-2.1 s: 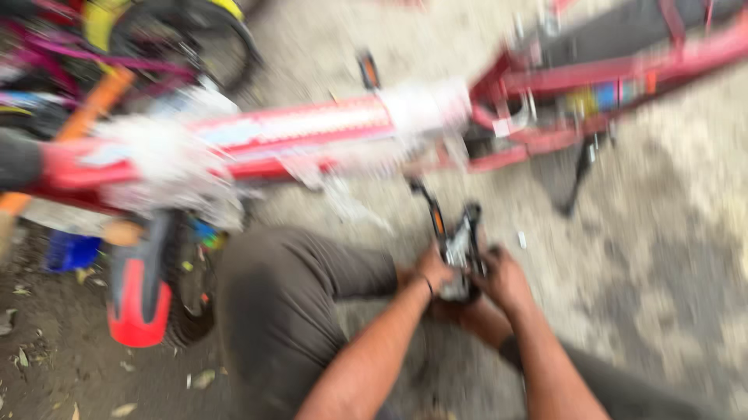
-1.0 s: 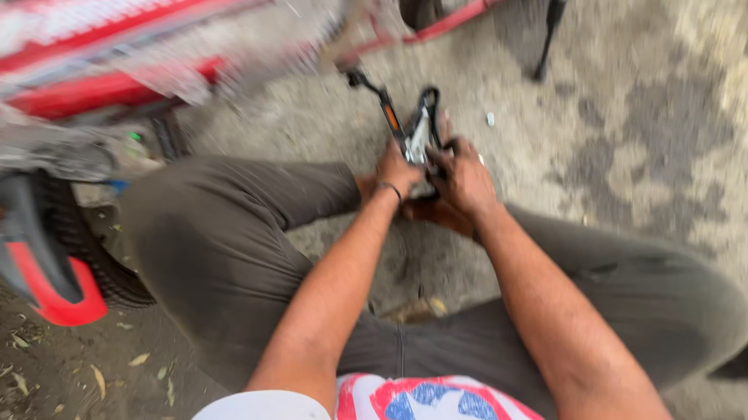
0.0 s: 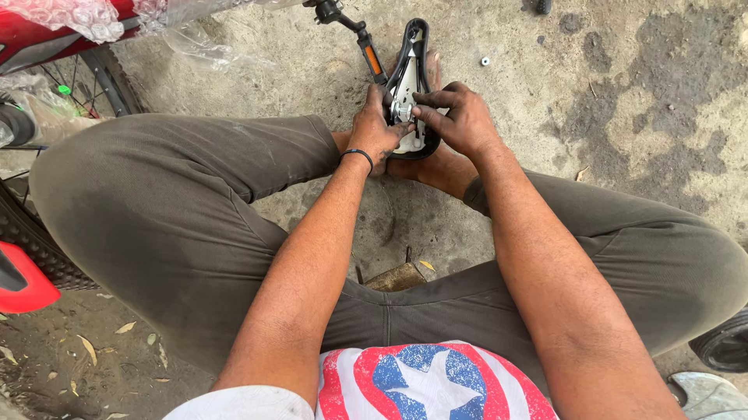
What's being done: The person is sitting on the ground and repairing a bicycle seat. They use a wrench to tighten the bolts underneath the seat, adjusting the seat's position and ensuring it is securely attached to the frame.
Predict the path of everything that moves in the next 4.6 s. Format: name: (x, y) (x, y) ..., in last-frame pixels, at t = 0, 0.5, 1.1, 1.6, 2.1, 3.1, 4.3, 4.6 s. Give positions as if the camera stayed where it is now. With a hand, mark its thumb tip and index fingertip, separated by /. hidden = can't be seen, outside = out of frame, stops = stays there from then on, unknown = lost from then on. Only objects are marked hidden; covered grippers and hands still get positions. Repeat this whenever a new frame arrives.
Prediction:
left hand: (414, 126)/(389, 89) (410, 110)/(393, 99) (412, 107)/(395, 99) (411, 106)/(394, 98) (416, 109)/(392, 101) (400, 100)/(394, 99) (391, 83)/(395, 94) (397, 91)/(395, 96)

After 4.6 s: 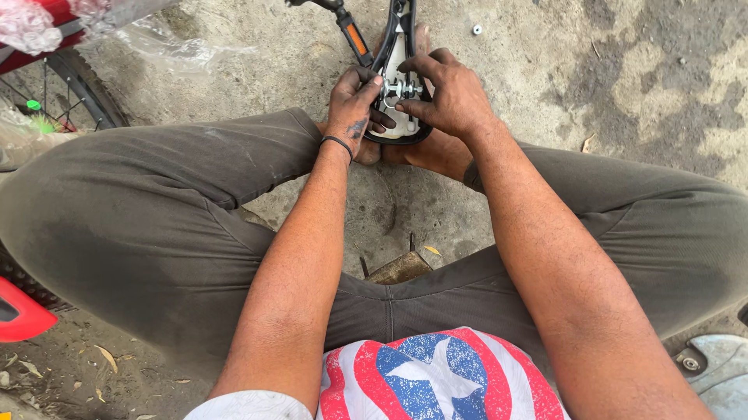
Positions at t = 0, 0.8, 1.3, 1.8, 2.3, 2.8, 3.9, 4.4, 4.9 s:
left hand: (380, 73)/(379, 79) (387, 95)/(383, 82) (387, 97)/(387, 79) (390, 98)/(392, 64) (390, 94)/(395, 72) (389, 97)/(386, 68) (389, 77)/(387, 72) (386, 86)/(382, 78) (387, 82)/(387, 74)

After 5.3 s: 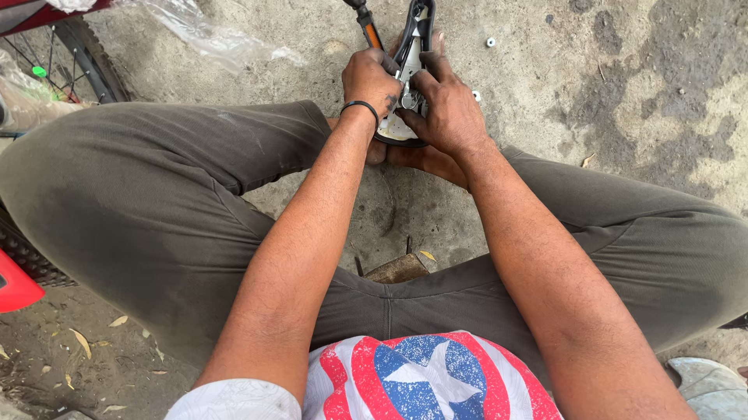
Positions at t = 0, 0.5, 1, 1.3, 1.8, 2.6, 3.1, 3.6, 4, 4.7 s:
left hand: (393, 82)/(392, 71) (402, 84)/(399, 75) (390, 96)/(398, 60) (403, 95)/(399, 68) (414, 87)/(393, 62) (408, 83)/(403, 54) (409, 81)/(401, 51) (416, 88)/(407, 51) (418, 88)/(404, 50) (412, 69)/(404, 42)
right hand: (404, 115)/(414, 78) (407, 115)/(416, 84) (410, 114)/(416, 88) (412, 116)/(417, 91) (425, 108)/(435, 84) (415, 105)/(424, 71) (413, 95)/(424, 75) (419, 80)/(435, 71) (428, 74)/(430, 69) (415, 95)/(426, 76)

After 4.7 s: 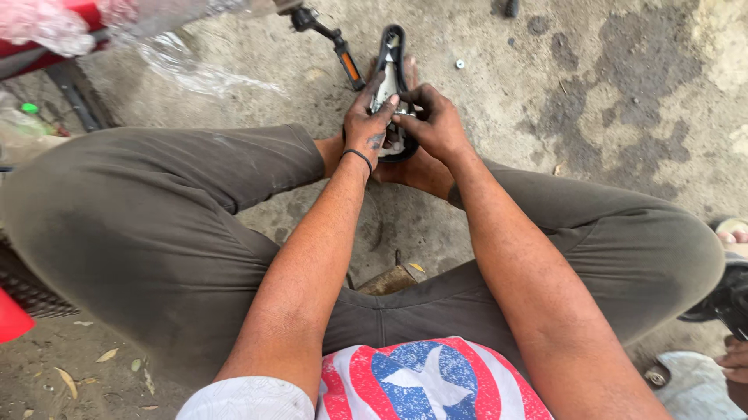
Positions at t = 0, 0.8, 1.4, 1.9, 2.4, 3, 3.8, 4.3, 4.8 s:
black bicycle seat with metal clamp: (390, 93) (392, 94) (398, 95) (396, 100) (392, 94) (392, 96) (398, 82) (405, 87) (406, 81)
left hand: (394, 95)/(385, 72) (383, 92)/(387, 81) (401, 127)/(392, 76) (397, 113)/(386, 78) (394, 109)/(388, 82) (397, 107)/(387, 79) (419, 107)/(402, 84) (388, 94)/(414, 60) (405, 105)/(407, 79)
right hand: (398, 118)/(407, 101) (396, 112)/(408, 100) (403, 113)/(414, 100) (409, 111)/(417, 97) (416, 116)/(418, 113) (418, 119)/(420, 114) (412, 117)/(439, 57) (414, 120)/(438, 61) (412, 110)/(441, 61)

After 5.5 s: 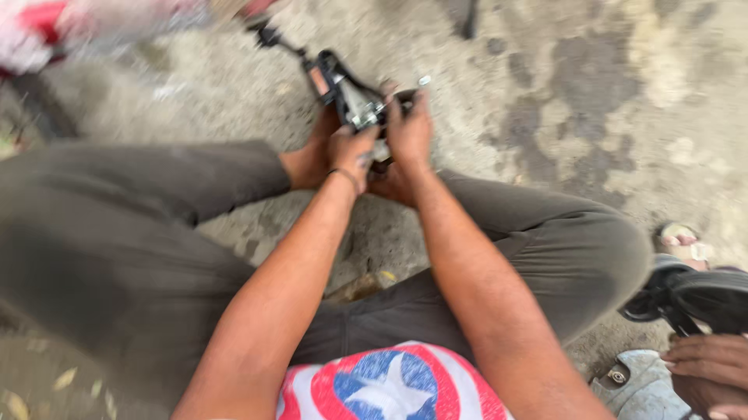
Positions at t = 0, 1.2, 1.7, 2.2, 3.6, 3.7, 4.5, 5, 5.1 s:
left hand: (368, 125)/(369, 130) (376, 118)/(375, 118) (381, 125)/(373, 116) (350, 103)/(364, 102) (345, 113)/(340, 102) (347, 116)/(340, 107) (349, 118)/(346, 111) (350, 118)/(345, 123) (351, 116)/(345, 119)
right hand: (388, 98)/(399, 98) (394, 103)/(402, 114) (386, 109)/(398, 118) (384, 108)/(397, 115) (360, 147)/(368, 111) (360, 146)/(369, 110) (362, 146)/(367, 117) stops

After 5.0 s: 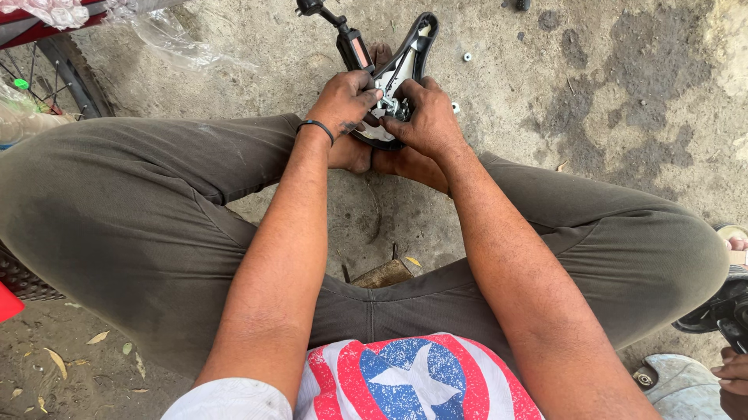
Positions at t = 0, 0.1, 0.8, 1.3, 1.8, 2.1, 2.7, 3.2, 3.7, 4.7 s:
black bicycle seat with metal clamp: (400, 83) (400, 83) (402, 83) (403, 82) (405, 76) (406, 76) (397, 79) (400, 82) (402, 85) (419, 104)
left hand: (381, 92)/(375, 98) (382, 90)/(375, 93) (390, 103)/(381, 91) (386, 90)/(380, 92) (393, 92)/(383, 79) (393, 97)/(381, 101) (393, 88)/(396, 91) (392, 93)/(397, 95) (396, 95)/(389, 82) (425, 133)/(397, 97)
right hand: (391, 126)/(400, 98) (388, 124)/(397, 95) (383, 122)/(399, 92) (382, 121)/(400, 93) (384, 122)/(402, 98) (386, 123)/(404, 96) (416, 109)/(424, 89) (418, 115)/(422, 94) (413, 120)/(419, 104) (445, 132)/(428, 120)

